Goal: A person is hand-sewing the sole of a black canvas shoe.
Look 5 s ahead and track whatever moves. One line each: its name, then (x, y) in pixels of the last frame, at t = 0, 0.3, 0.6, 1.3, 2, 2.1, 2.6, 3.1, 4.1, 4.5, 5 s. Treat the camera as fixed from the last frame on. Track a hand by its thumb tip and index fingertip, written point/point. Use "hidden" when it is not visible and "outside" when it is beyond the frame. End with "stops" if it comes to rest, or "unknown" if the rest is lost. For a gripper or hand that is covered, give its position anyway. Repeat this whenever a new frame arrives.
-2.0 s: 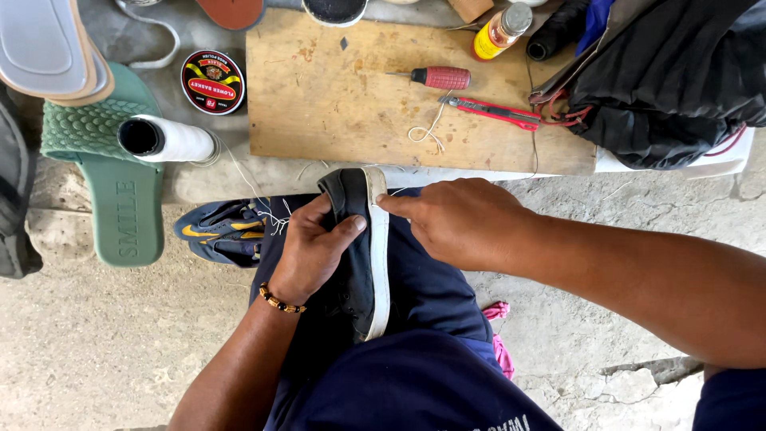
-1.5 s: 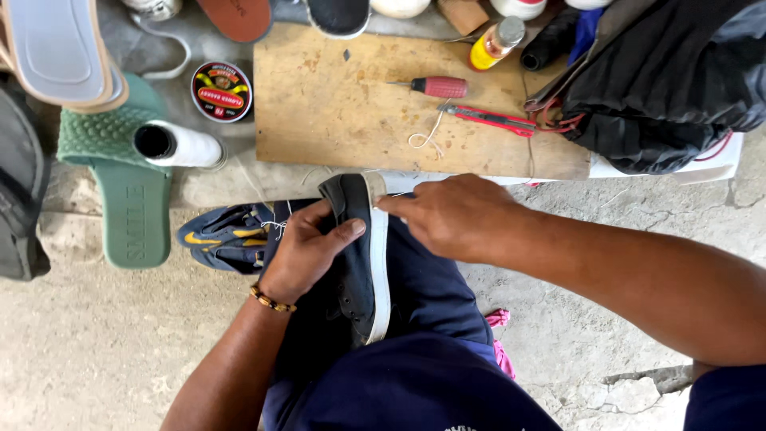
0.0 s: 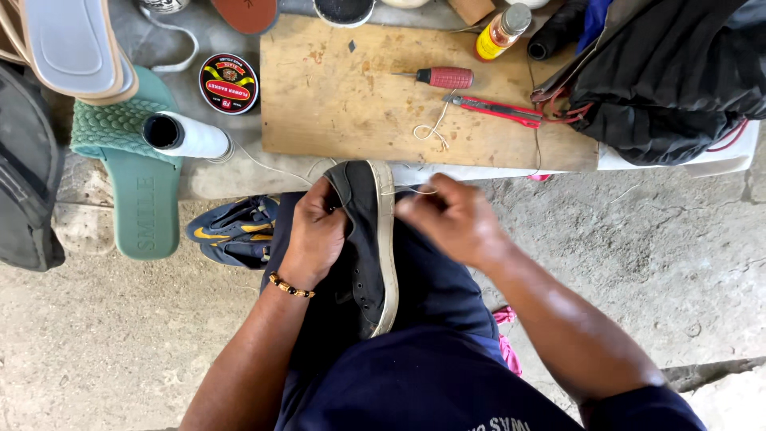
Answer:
wooden-handled stitching awl: (429, 204) (402, 204) (408, 190) (472, 233) (413, 206) (407, 206) (407, 198) (438, 213) (420, 207) (416, 206) (412, 193)
white sewing thread: (405, 190) (315, 210) (311, 205) (411, 200) (396, 192) (394, 197) (388, 199) (324, 200) (272, 210) stops
left hand: (355, 204)/(359, 186) (265, 224)/(283, 205) (283, 219)/(282, 198) (326, 209)/(323, 200) (334, 194)/(340, 227) (338, 193)/(340, 229) (318, 227)/(300, 258) (318, 215)/(318, 207) (357, 218)/(356, 224) (358, 221)/(351, 227) (352, 221)/(350, 216)
right hand: (404, 206)/(418, 210) (370, 218)/(401, 216) (416, 193)/(407, 186) (453, 215)/(436, 209) (382, 215)/(398, 188) (372, 213)/(398, 210) (370, 209)/(408, 215) (420, 203)/(416, 197) (429, 228)/(420, 198) (428, 223)/(415, 197) (435, 215)/(416, 193)

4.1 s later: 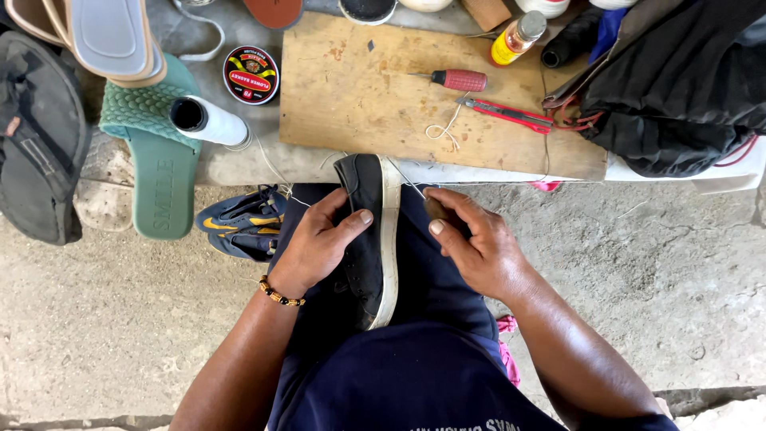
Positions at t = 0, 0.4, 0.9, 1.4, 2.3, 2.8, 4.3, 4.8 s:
black canvas shoe with white sole: (372, 239) (370, 240) (369, 231) (368, 228) (370, 239) (364, 235) (350, 243) (346, 253)
wooden-handled stitching awl: (429, 201) (424, 201) (421, 188) (414, 191) (425, 217) (423, 211) (360, 160) (329, 141)
left hand: (366, 211)/(364, 217) (367, 213)/(359, 219) (361, 213)/(359, 209) (357, 212)/(346, 194) (364, 204)/(358, 202) (352, 210)/(354, 209) (344, 220)/(347, 205) (333, 218)/(329, 208)
right hand: (436, 223)/(429, 193) (435, 218)/(424, 192) (442, 211)/(424, 189) (434, 211)/(424, 187) (439, 238)/(430, 216) (426, 227)/(419, 207) (359, 175)/(376, 164) (330, 149)/(343, 145)

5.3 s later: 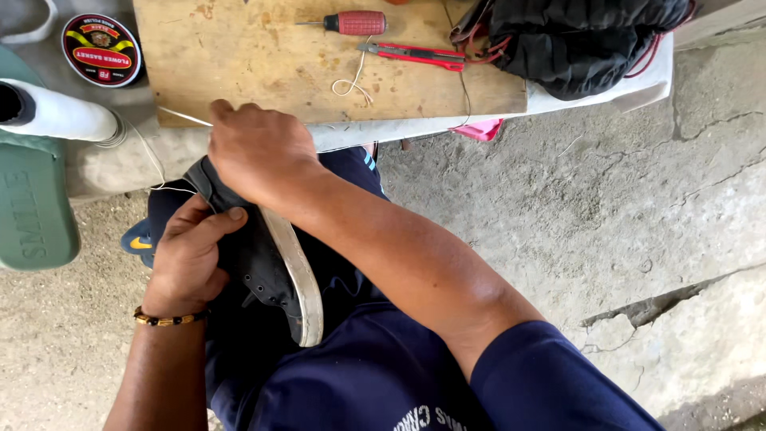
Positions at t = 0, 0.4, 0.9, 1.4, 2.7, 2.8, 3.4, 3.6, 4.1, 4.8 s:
black canvas shoe with white sole: (266, 249) (283, 240) (270, 268) (295, 228) (298, 233) (307, 247) (279, 167) (279, 165) (272, 171) (277, 157)
wooden-handled stitching awl: (208, 125) (222, 94) (193, 103) (276, 115) (182, 83) (133, 77) (71, 87) (46, 92) hidden hidden
left hand: (241, 215)/(238, 201) (254, 194)/(250, 181) (227, 234)/(233, 212) (289, 186)/(272, 173) (264, 187)/(269, 184) (270, 185)/(278, 178) (269, 179)/(277, 175) (259, 200)/(267, 195) (257, 221)/(265, 217) (280, 175)/(288, 175)
right hand: (223, 134)/(231, 133) (248, 113)/(242, 100) (217, 127)/(221, 113) (275, 133)/(282, 111) (174, 81)/(181, 66) (144, 100)/(158, 88) (83, 145)/(62, 127) (113, 125)/(100, 113) (81, 162)/(71, 158) (82, 134)/(62, 122)

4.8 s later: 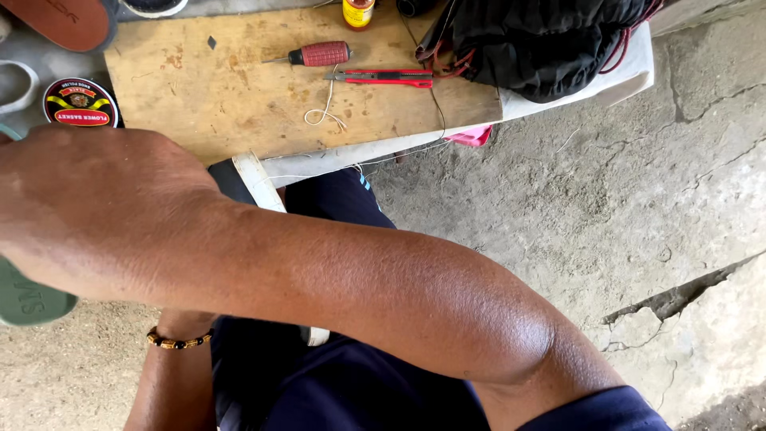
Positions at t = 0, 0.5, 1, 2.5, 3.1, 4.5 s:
black canvas shoe with white sole: (256, 198) (282, 276) (268, 256) (291, 281) (289, 277) (286, 276)
wooden-handled stitching awl: hidden (115, 149) (242, 111) (336, 217) (320, 225) (285, 216)
left hand: (261, 214)/(269, 213) (246, 224)/(256, 223) (235, 240)/(196, 215) (279, 247)/(278, 235) (278, 249)/(274, 233) (276, 249)/(272, 225)
right hand: (47, 214)/(30, 204) (105, 165)/(99, 143) (241, 121)/(242, 116) (338, 228)/(330, 216) (332, 231)/(304, 214) (314, 215)/(277, 215)

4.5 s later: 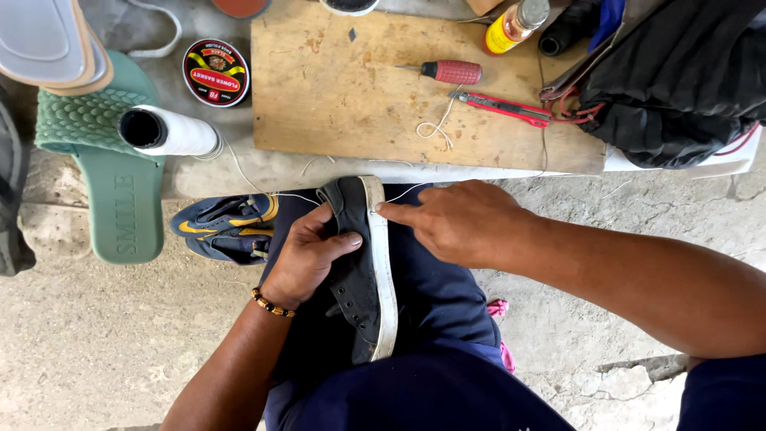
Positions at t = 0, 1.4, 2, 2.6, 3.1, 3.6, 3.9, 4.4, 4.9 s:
wooden-handled stitching awl: (389, 213) (398, 212) (392, 212) (390, 213) (391, 212) (438, 249) (426, 241) (392, 208) (646, 218)
white sewing thread: (293, 196) (330, 240) (276, 207) (329, 236) (276, 205) (402, 210) (324, 224) (326, 217) (492, 182)
left hand: (359, 238)/(359, 213) (325, 239)/(325, 232) (340, 232)/(351, 215) (296, 239)/(312, 234) (339, 232)/(353, 212) (349, 230)/(363, 201) (282, 232)/(304, 208) (309, 225)/(312, 211) (331, 211)/(332, 227)
right hand: (421, 220)/(378, 209) (407, 215)/(406, 210) (386, 217)/(408, 217) (390, 213)/(403, 217) (379, 214)/(412, 217) (444, 197)/(427, 228) (407, 223)/(394, 217) (401, 207)/(391, 202) (718, 189)/(697, 130)

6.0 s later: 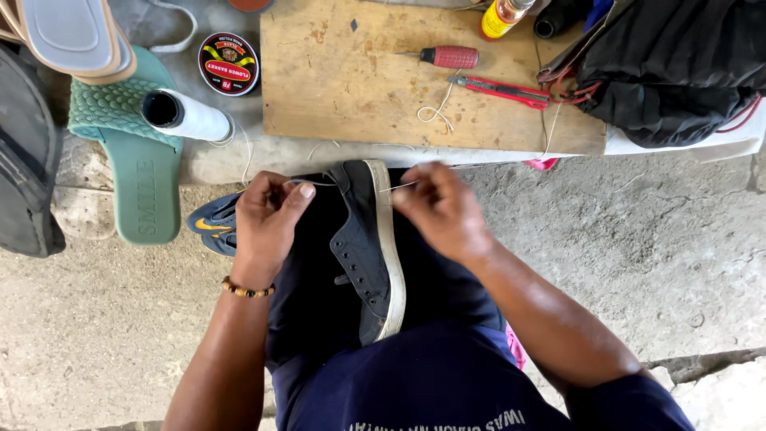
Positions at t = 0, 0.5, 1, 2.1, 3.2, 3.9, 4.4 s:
wooden-handled stitching awl: (433, 198) (424, 220) (417, 214) (393, 200) (394, 196) (386, 195) (444, 223)
white sewing thread: (389, 188) (299, 194) (299, 194) (299, 194) (323, 206) (291, 175) (404, 190)
left hand: (309, 183)/(296, 193) (368, 219)/(365, 211) (362, 225)/(363, 209) (363, 224)/(365, 208) (296, 220)/(299, 209) (343, 218)/(360, 202) (352, 213)/(370, 182)
right hand: (397, 195)/(407, 182) (423, 227)/(404, 198) (429, 223)/(405, 202) (426, 212)/(385, 196) (416, 204)/(407, 197) (384, 199)/(406, 195) (436, 175)/(432, 211)

